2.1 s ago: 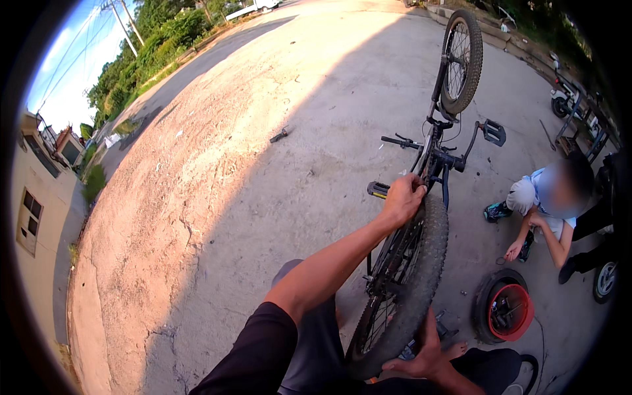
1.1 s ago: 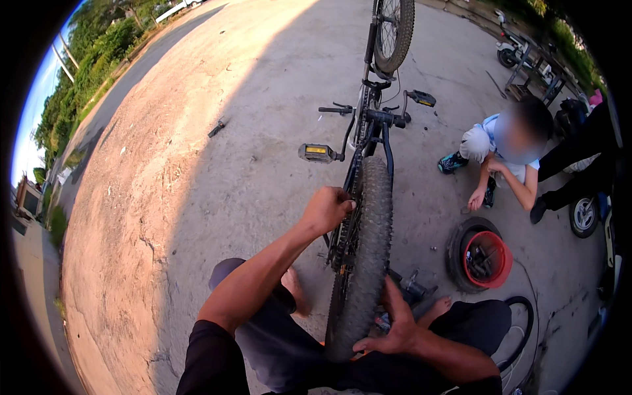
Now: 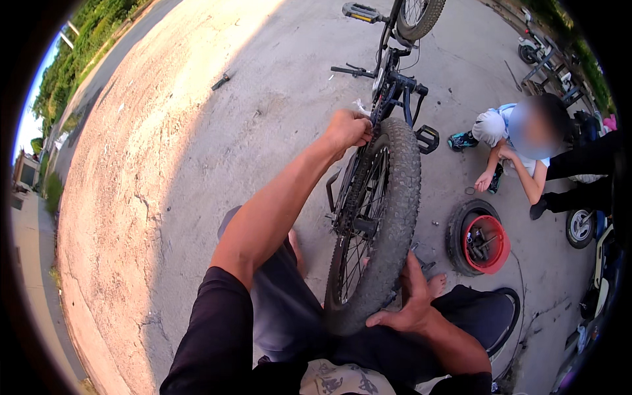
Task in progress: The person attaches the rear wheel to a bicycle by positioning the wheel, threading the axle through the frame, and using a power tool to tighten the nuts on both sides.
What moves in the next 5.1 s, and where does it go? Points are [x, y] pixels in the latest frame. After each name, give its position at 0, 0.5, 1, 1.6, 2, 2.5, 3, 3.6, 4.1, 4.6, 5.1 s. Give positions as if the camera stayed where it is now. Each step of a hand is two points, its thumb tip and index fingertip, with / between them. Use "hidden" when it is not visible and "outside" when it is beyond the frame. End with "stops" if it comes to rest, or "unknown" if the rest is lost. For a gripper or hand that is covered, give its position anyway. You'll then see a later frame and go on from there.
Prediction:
bicycle rear wheel with knobby tire: [377, 225] [378, 228] [377, 230] [379, 230] [378, 230] [379, 230] [379, 230] [373, 231] [372, 234] stops
bicycle chain: [367, 143] [366, 163] [364, 169] [362, 172] [362, 171] [363, 172] [365, 174] [360, 171] [367, 172] [380, 159] [381, 160]
left hand: [372, 126]/[373, 125] [372, 187]/[369, 183] [354, 217]/[350, 216] [343, 236]/[337, 231] [342, 239]/[333, 235] [339, 243]/[330, 236] [344, 245]/[334, 238] [344, 238]/[333, 233] [345, 239]/[336, 239] [350, 215]/[356, 220] [356, 211]/[359, 210]
right hand: [363, 326]/[399, 247] [376, 331]/[412, 241] [374, 339]/[411, 245] [373, 343]/[409, 248] [373, 337]/[413, 244] [370, 338]/[407, 249] [372, 339]/[411, 248] [371, 326]/[407, 238] [380, 318]/[409, 234] [395, 323]/[405, 246] [395, 333]/[399, 252]

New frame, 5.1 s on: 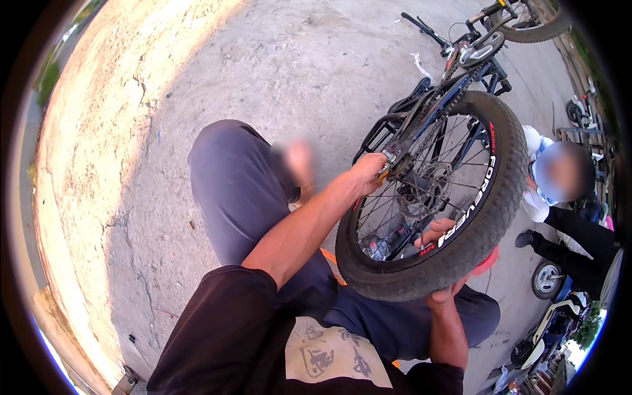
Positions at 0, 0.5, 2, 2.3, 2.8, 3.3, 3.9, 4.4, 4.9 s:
bicycle rear wheel with knobby tire: [431, 196] [433, 195] [423, 165] [412, 164] [417, 166] [431, 181] [433, 187] [429, 187] [420, 187]
bicycle chain: [432, 120] [425, 120] [449, 74] [449, 74] [449, 74] [449, 74] [442, 94] stops
bicycle pedal and crank: [506, 6] hidden [512, 7] [513, 9] [512, 11] [500, 3] [496, 4] [492, 13] [474, 30]
left hand: [390, 159]/[394, 158] [381, 157]/[387, 159] [499, 15]/outside [504, 21]/[485, 0] [494, 17]/[484, 7] [494, 26]/[492, 17] [493, 33]/[498, 24] [484, 46]/[496, 34] [460, 62]/[478, 49]
right hand: [435, 309]/[449, 223] [423, 299]/[467, 215] [404, 281]/[436, 190] [392, 271]/[421, 184] [398, 286]/[412, 203] [515, 136]/[499, 122] [482, 64]/[478, 59] [476, 69]/[475, 65] [472, 78]/[467, 74]

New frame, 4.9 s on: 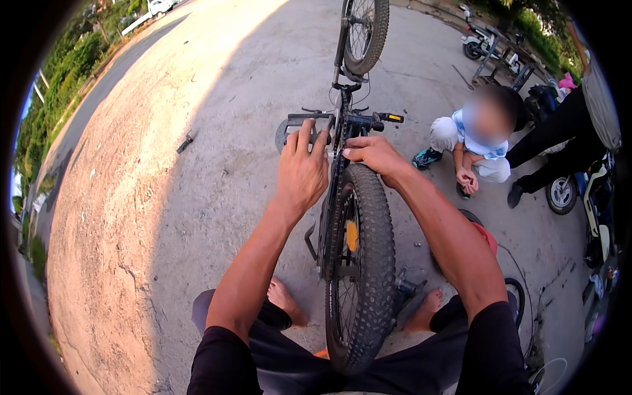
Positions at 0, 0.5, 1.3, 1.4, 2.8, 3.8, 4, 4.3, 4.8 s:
bicycle rear wheel with knobby tire: [360, 269] [360, 264] [367, 265] [366, 264] [360, 272] [354, 278] [356, 282] [350, 283] [353, 279]
bicycle chain: [334, 188] [335, 145] stops
bicycle pedal and crank: [298, 134] [298, 153] [300, 166] stops
left hand: [321, 155]/[325, 131] [317, 174]/[325, 150] [314, 186]/[322, 164] [314, 186]/[322, 164] [387, 301]/[345, 222] [380, 300]/[331, 224] [384, 301]/[342, 225] [371, 323]/[341, 253] [332, 356]/[325, 331]
right hand: [345, 152]/[344, 148] [355, 153]/[353, 151] [344, 367]/[353, 350] [344, 366]/[354, 349] [362, 334]/[363, 312] [358, 332]/[353, 315] [359, 333]/[357, 314] [367, 331]/[378, 305] [364, 337]/[368, 322]

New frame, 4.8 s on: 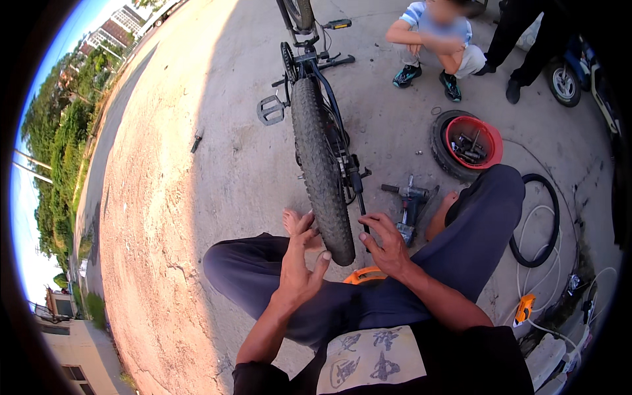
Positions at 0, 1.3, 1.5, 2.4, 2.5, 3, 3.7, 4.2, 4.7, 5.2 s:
bicycle rear wheel with knobby tire: [321, 170] [317, 173] [318, 172] [337, 169] [337, 169] [337, 169] [337, 169] [337, 169] [308, 174] [300, 180]
bicycle chain: [287, 87] [287, 87] [287, 87] [306, 130] [303, 130] [303, 122] [303, 136] [304, 115] [310, 126] [310, 126]
cordless impact wrench: [410, 208] [410, 208] [409, 210] [409, 203] [407, 204] [414, 213] [417, 217] [418, 220] [406, 225] [408, 214]
left hand: [328, 253]/[311, 225] [280, 90]/[312, 100] [283, 93]/[301, 99] [291, 110]/[299, 115] [285, 111]/[294, 114] [294, 113]/[302, 113] [297, 106]/[301, 103] [299, 107]/[304, 102] [284, 109]/[291, 104] [280, 115]/[289, 114]
right hand: [365, 237]/[364, 221] [389, 188]/[385, 184] [403, 190]/[403, 188] [388, 212]/[388, 209] [390, 214]/[390, 210] [408, 215]/[412, 210] [418, 221]/[422, 220] [417, 225]/[423, 223] [406, 226]/[413, 224] [406, 201]/[408, 212]

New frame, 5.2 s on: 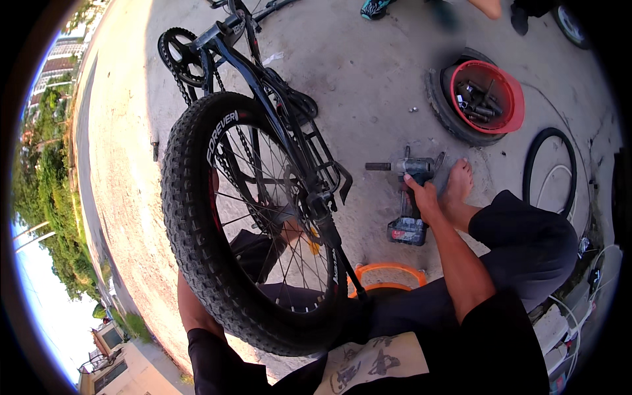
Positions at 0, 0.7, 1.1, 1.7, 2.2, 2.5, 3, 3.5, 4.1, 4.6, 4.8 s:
bicycle rear wheel with knobby tire: [257, 222] [255, 221] [252, 220] [252, 219] [262, 216] [273, 215] [304, 205] [340, 177] [343, 173] [328, 185] [323, 185]
cordless impact wrench: [410, 193] [407, 201] [406, 189] [405, 188] [418, 191] [423, 186] [417, 198] stops
left hand: [207, 128]/[218, 120] [212, 119]/[226, 123] [214, 117]/[223, 123] [218, 117]/[230, 119] [232, 114]/[246, 115] [236, 117]/[250, 118] [252, 118]/[266, 115] [254, 91]/[257, 108] [262, 89]/[268, 104] [257, 87]/[263, 101] [256, 87]/[262, 102]
right hand: [406, 176]/[409, 187] [398, 193]/[395, 201] [392, 201]/[394, 187] [390, 207]/[401, 204] [405, 203]/[402, 194] [417, 172]/[417, 175] [411, 186]/[412, 190] [405, 235]/[393, 215] [353, 261]/[355, 242] [369, 241]/[363, 233] [292, 137]/[289, 124]

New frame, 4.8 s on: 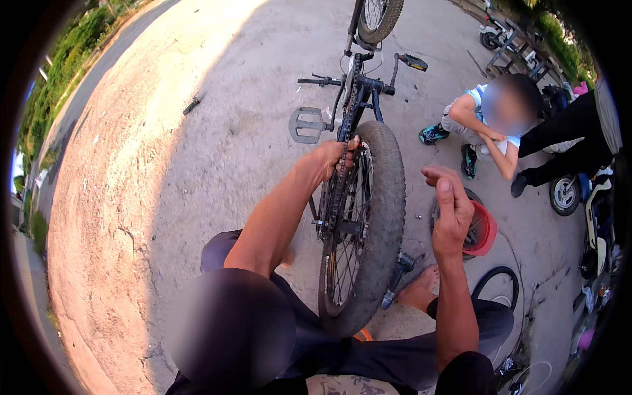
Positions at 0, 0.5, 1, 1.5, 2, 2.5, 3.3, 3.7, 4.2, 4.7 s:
bicycle rear wheel with knobby tire: [363, 227] [363, 228] [365, 232] [322, 227] [316, 221] [292, 218] [358, 232] [361, 232] [349, 235] [302, 226]
cordless impact wrench: [399, 274] [399, 274] [399, 274] [399, 274] [399, 274] [399, 274] [399, 274] [399, 274] [399, 274] [384, 276]
black bicycle kickstand: hidden hidden hidden [355, 270] [352, 270] [317, 274] hidden hidden hidden [320, 299]
left hand: [360, 135]/[354, 147] [354, 146]/[351, 150] [364, 139]/[359, 149] [334, 140]/[342, 146] [329, 138]/[331, 143] [323, 139]/[313, 145] [353, 140]/[347, 151] [359, 141]/[350, 151] [349, 146]/[341, 150] [326, 140]/[318, 146]
right hand: [444, 180]/[430, 174] [336, 148]/[349, 148] [372, 100]/[368, 92] [346, 299]/[350, 287] [352, 303]/[352, 292] [341, 290]/[342, 270] [333, 342]/[331, 318] [344, 328]/[335, 314] [347, 329]/[339, 306] [376, 281]/[392, 281]

